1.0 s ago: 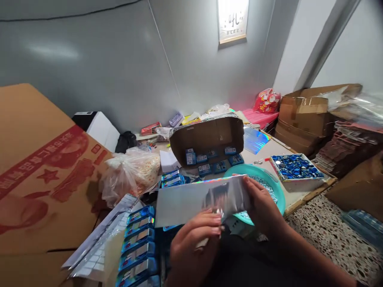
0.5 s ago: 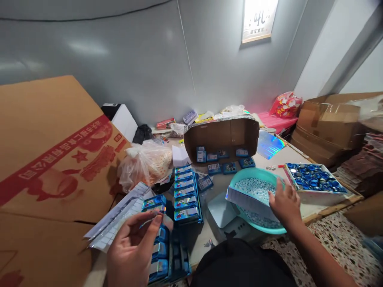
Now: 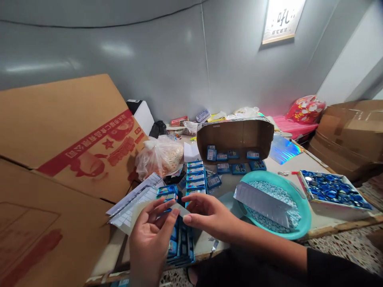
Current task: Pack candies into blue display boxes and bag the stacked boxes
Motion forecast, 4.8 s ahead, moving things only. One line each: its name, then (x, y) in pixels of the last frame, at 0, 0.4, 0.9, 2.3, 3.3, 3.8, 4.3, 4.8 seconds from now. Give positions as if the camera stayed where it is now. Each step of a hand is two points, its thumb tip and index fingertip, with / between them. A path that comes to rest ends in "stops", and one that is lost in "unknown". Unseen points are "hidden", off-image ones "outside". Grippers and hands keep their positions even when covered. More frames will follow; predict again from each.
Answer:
holographic sticker sheet: (265, 205) (265, 205) (265, 205) (265, 205) (250, 199) (254, 203) (261, 212) (263, 213)
small holographic sticker: (181, 210) (173, 216) (170, 215) (223, 232) (219, 240) hidden hidden hidden
left hand: (176, 207)/(161, 199) (160, 215)/(146, 202) (157, 210)/(143, 200) (227, 231)/(224, 232) (220, 231)/(223, 230) (223, 223)/(228, 220) (222, 219)/(226, 215) (230, 223)/(233, 220)
right hand: (181, 222)/(179, 203) (180, 223)/(179, 210) (178, 220)/(174, 210) (224, 230)/(225, 230) (262, 212)/(259, 210) (264, 206)/(270, 202) (274, 219)/(280, 214) (285, 220)/(286, 212)

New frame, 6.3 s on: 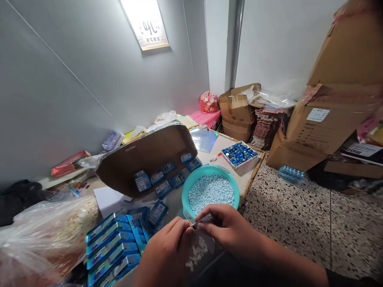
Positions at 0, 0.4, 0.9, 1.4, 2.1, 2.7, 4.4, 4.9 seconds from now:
holographic sticker sheet: (189, 259) (170, 257) (166, 260) (161, 267) (174, 279) outside (195, 205) (195, 205)
left hand: (190, 229)/(192, 236) (195, 228)/(196, 212) (183, 240)/(182, 228) (181, 240)/(186, 235) (192, 251)/(197, 239) outside unknown
right hand: (199, 228)/(195, 227) (201, 211)/(199, 211) (192, 226)/(187, 225) (186, 226)/(184, 229) (198, 233)/(197, 233) outside unknown

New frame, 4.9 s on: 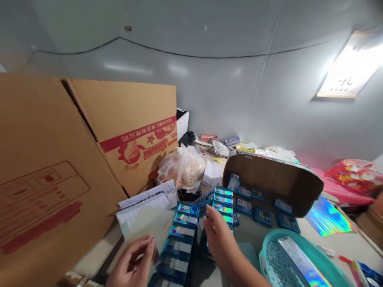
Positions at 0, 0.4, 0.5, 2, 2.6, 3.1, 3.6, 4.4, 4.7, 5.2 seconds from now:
small holographic sticker: hidden (173, 202) hidden (172, 205) (196, 193) (195, 200) (199, 205) (197, 200) (197, 204) (196, 208)
right hand: (208, 225)/(205, 215) (191, 226)/(203, 214) (189, 229)/(196, 219) (177, 196)/(176, 198) (198, 192)/(201, 196) (200, 196)/(202, 201) (203, 206)/(204, 207) (207, 196)/(206, 201) (207, 204)/(206, 206) (204, 208)/(204, 210)

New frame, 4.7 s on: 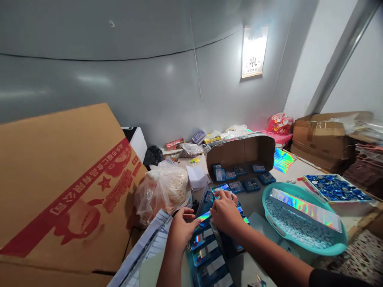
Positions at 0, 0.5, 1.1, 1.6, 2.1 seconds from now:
right hand: (212, 210)/(213, 213) (212, 215)/(212, 216) (212, 211)/(207, 211) (204, 210)/(199, 208) (207, 205)/(205, 210)

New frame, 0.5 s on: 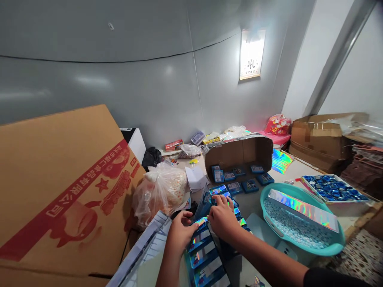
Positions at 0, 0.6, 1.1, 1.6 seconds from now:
small holographic sticker: (202, 222) (201, 226) (197, 215) (201, 217)
right hand: (209, 216)/(210, 218) (210, 213)/(205, 213) (202, 211)/(197, 210) (205, 206)/(203, 211)

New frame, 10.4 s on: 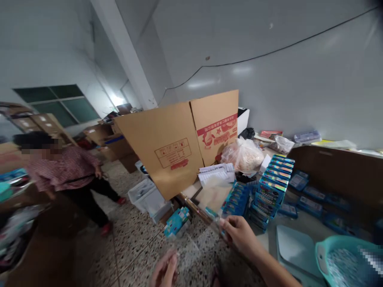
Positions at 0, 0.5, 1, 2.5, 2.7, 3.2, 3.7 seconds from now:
clear plastic bag: (199, 241) (209, 272) (217, 277) outside outside (230, 286) (227, 274)
right hand: (220, 217)/(226, 232) (238, 267)/(244, 280) (245, 251)/(248, 269) outside/(231, 286) outside/(232, 286) (225, 275)/(225, 282) (224, 276)/(220, 286)

